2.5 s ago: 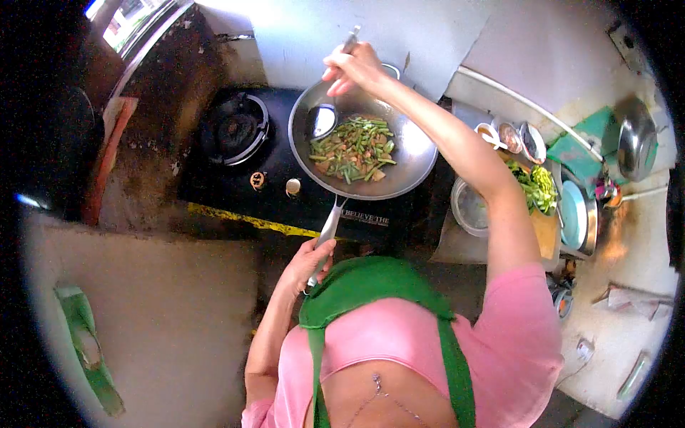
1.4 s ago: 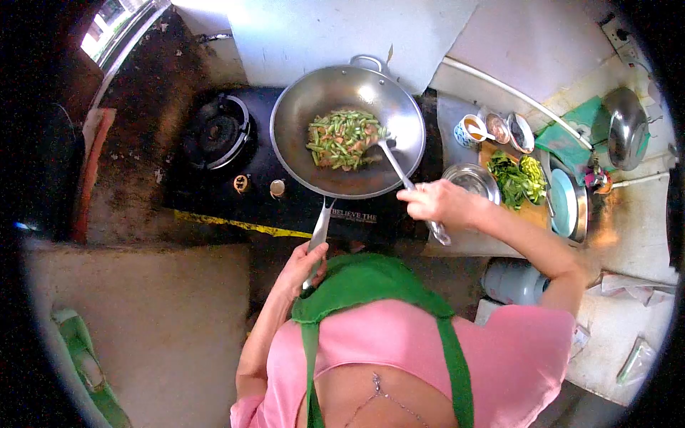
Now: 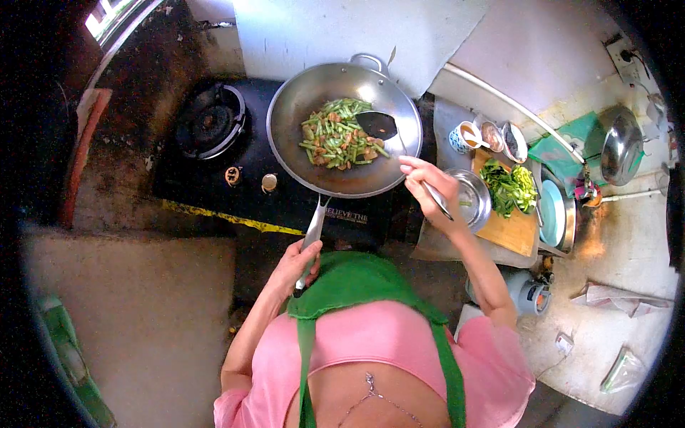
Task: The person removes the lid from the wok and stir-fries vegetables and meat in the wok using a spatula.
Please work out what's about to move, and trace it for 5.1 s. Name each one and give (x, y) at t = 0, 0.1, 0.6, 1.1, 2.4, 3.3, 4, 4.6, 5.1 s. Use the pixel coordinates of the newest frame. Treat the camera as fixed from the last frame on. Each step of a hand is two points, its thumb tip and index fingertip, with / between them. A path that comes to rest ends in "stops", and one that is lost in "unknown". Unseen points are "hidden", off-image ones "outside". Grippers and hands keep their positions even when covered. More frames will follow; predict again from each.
metal spatula: (405, 163) (400, 167) (373, 187) (405, 179) (354, 136) (344, 181) stops
single green bean piece: hidden hidden hidden hidden hidden (467, 204) (518, 245) hidden hidden
left hand: (321, 243)/(316, 254) (321, 242)/(316, 253) (322, 243)/(317, 253) (320, 241)/(318, 250) (322, 243)/(319, 251) (316, 240)/(319, 253) (269, 272)/(282, 279) (293, 278)/(298, 286) (291, 276)/(294, 284)
right hand: (411, 180)/(413, 180) (403, 200)/(407, 197) (384, 228)/(384, 224) (409, 219)/(415, 216) (356, 166)/(355, 159) (476, 210)/(478, 209) (527, 237)/(536, 236) (524, 350)/(521, 344) (554, 361)/(552, 369)

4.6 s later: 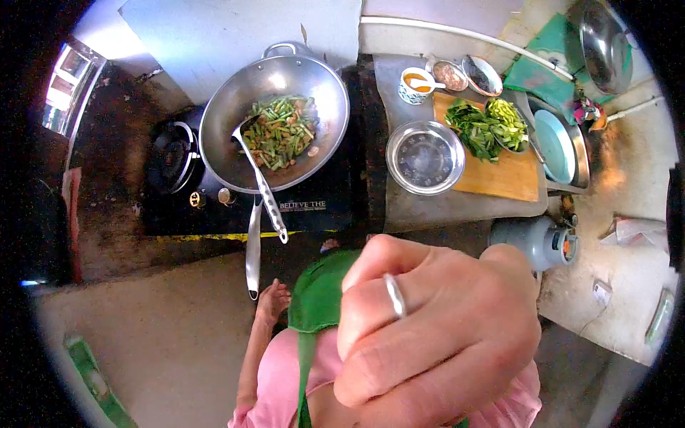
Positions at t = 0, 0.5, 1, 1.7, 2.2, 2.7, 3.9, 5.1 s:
metal spatula: (260, 180) (260, 180) (253, 178) (283, 114) (266, 114) (249, 102) (263, 101) (267, 99)
stir-fried green beans and meat: (278, 132) (278, 132) (278, 132) (269, 136) (267, 134) (272, 135) (265, 123) (262, 127)
left hand: (275, 280)/(283, 286) (276, 277)/(282, 285) (264, 278)/(271, 280) (249, 259)/(260, 262) (245, 242)/(266, 253) (243, 241)/(264, 254) (252, 242)/(266, 252) (251, 242)/(262, 253)
right hand: (366, 401)/(372, 386) outside (288, 221)/(267, 215) (282, 97)/(287, 101) (241, 103)/(259, 115) (227, 86)/(233, 95) (234, 70)/(244, 82) (250, 113)/(262, 106)

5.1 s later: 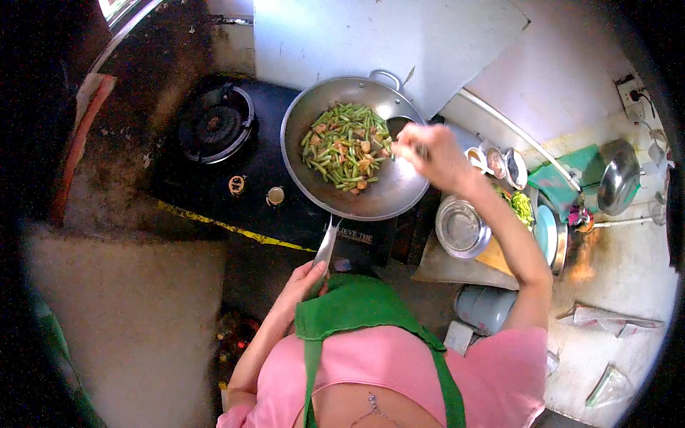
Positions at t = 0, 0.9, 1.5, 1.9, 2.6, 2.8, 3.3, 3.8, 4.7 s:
metal spatula: (407, 141) (403, 108) (380, 127) (337, 145) (401, 215) (401, 184) (423, 122) (401, 111) (335, 112)
stir-fried green beans and meat: (346, 146) (341, 149) (356, 180) (373, 186) (359, 145) (353, 143) (354, 144) (348, 150) (369, 169)
right hand: (398, 150)/(409, 149) (404, 119)/(402, 116) (379, 139)/(384, 139) (328, 147)/(333, 146) (420, 256)/(417, 249) (412, 221)/(410, 214) (430, 98)/(428, 110) (392, 115)/(397, 115) (318, 95)/(318, 107)

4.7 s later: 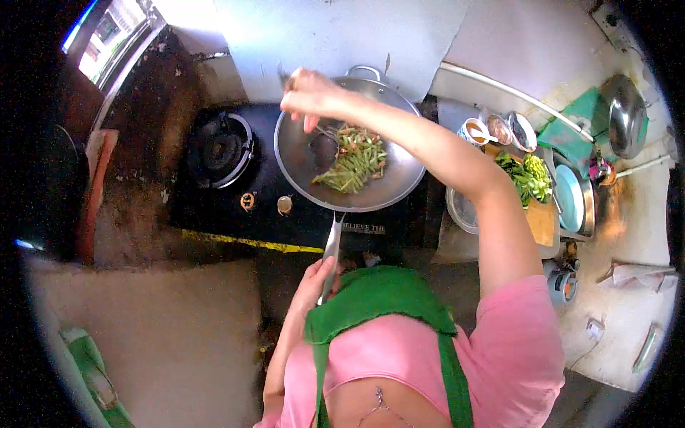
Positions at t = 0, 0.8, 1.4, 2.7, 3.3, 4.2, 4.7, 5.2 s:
metal spatula: (308, 116) (393, 198) (387, 166) (376, 158) (384, 173) (401, 170) (381, 155) (372, 129)
stir-fried green beans and meat: (353, 160) (350, 145) (349, 149) (351, 145) (347, 147) (335, 154) stops
left hand: (333, 256)/(338, 268) (336, 258)/(343, 272) (337, 257)/(340, 271) (340, 257)/(344, 269) (338, 257)/(343, 270) (131, 426)/outside outside unknown
right hand: (288, 105)/(292, 115) (414, 240)/(402, 225) (411, 199)/(402, 171) (404, 187)/(393, 160) (414, 209)/(402, 183) (422, 213)/(418, 185) (397, 186)/(395, 159) (380, 155)/(380, 131)

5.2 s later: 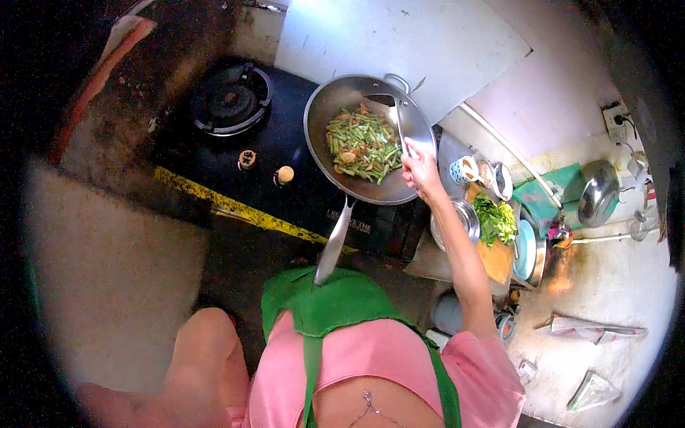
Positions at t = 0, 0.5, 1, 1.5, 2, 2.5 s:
metal spatula: (401, 134) (374, 141) (405, 145) (415, 169) (412, 190) (392, 179)
right hand: (402, 158)/(405, 138) (389, 171)/(384, 149) (406, 168)/(408, 149) (422, 194)/(422, 175) (421, 224)/(422, 200) (402, 219)/(401, 195)

